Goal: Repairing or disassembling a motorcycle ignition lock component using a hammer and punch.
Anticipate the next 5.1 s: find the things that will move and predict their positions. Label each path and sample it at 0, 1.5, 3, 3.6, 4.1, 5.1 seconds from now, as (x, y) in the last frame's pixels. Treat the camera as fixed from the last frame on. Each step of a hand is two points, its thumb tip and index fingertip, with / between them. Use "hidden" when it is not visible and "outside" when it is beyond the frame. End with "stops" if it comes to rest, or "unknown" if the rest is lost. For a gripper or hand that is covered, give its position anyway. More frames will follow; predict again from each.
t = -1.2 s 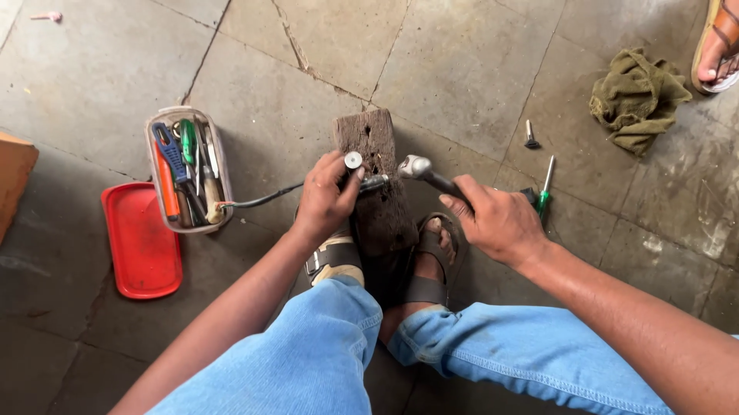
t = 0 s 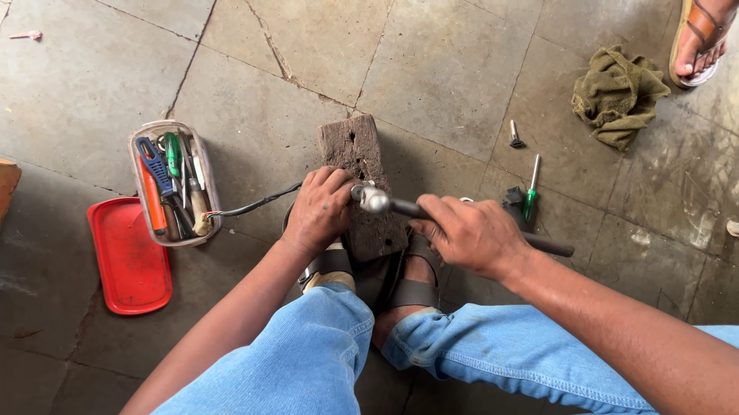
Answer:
ball-peen hammer: (450, 219) (433, 218) (484, 251) stops
black ignition lock housing with cable: (354, 193) (343, 191) (361, 196) outside (426, 378) outside
valve-shaped metal punch: hidden hidden (348, 176) outside (379, 239) (402, 389)
key with black head: (515, 136) (515, 136) (515, 136) (515, 136) (515, 136) (546, 151)
metal lock cylinder core: hidden hidden (412, 186) outside (602, 326) outside
left hand: (344, 200)/(357, 185) (343, 203)/(353, 184) (354, 224)/(342, 164) outside outside/(333, 238) outside/(382, 411)
right hand: (415, 225)/(426, 206) (405, 227)/(419, 206) (407, 205)/(398, 177) outside outside/(652, 166) (618, 198)/(603, 165)

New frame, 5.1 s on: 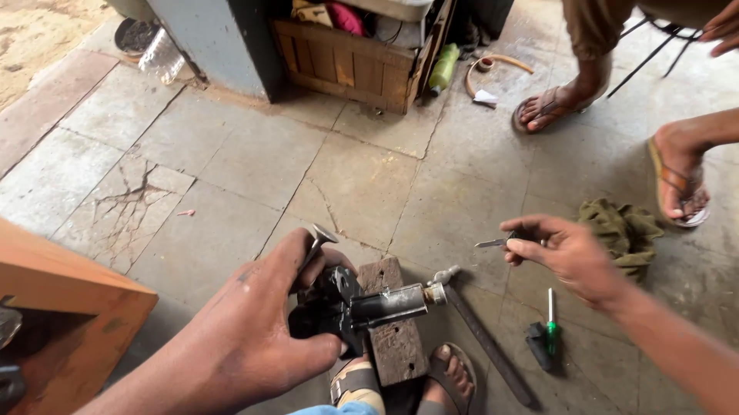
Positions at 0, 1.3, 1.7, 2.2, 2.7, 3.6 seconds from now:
black ignition lock housing with cable: (352, 310) (380, 351) (404, 355) (395, 359) (397, 368) (379, 347)
valve-shaped metal punch: (318, 243) (336, 273) (350, 282) (358, 281) (378, 294) (351, 286)
key with black head: (502, 242) (481, 283) (480, 269) (494, 311) (539, 348) (604, 327)
metal lock cylinder core: (435, 294) (454, 314) (464, 304) (472, 334) (510, 369) (551, 347)
left hand: (332, 337)/(318, 277) (356, 398)/(356, 317) outside/(387, 313) (387, 407)/(379, 313) outside/(367, 333) (373, 403)/(375, 298)
right hand: (516, 247)/(505, 229) (495, 325)/(474, 283) (508, 291)/(487, 250) (490, 354)/(468, 311) (520, 397)/(515, 356) (560, 387)/(554, 335)

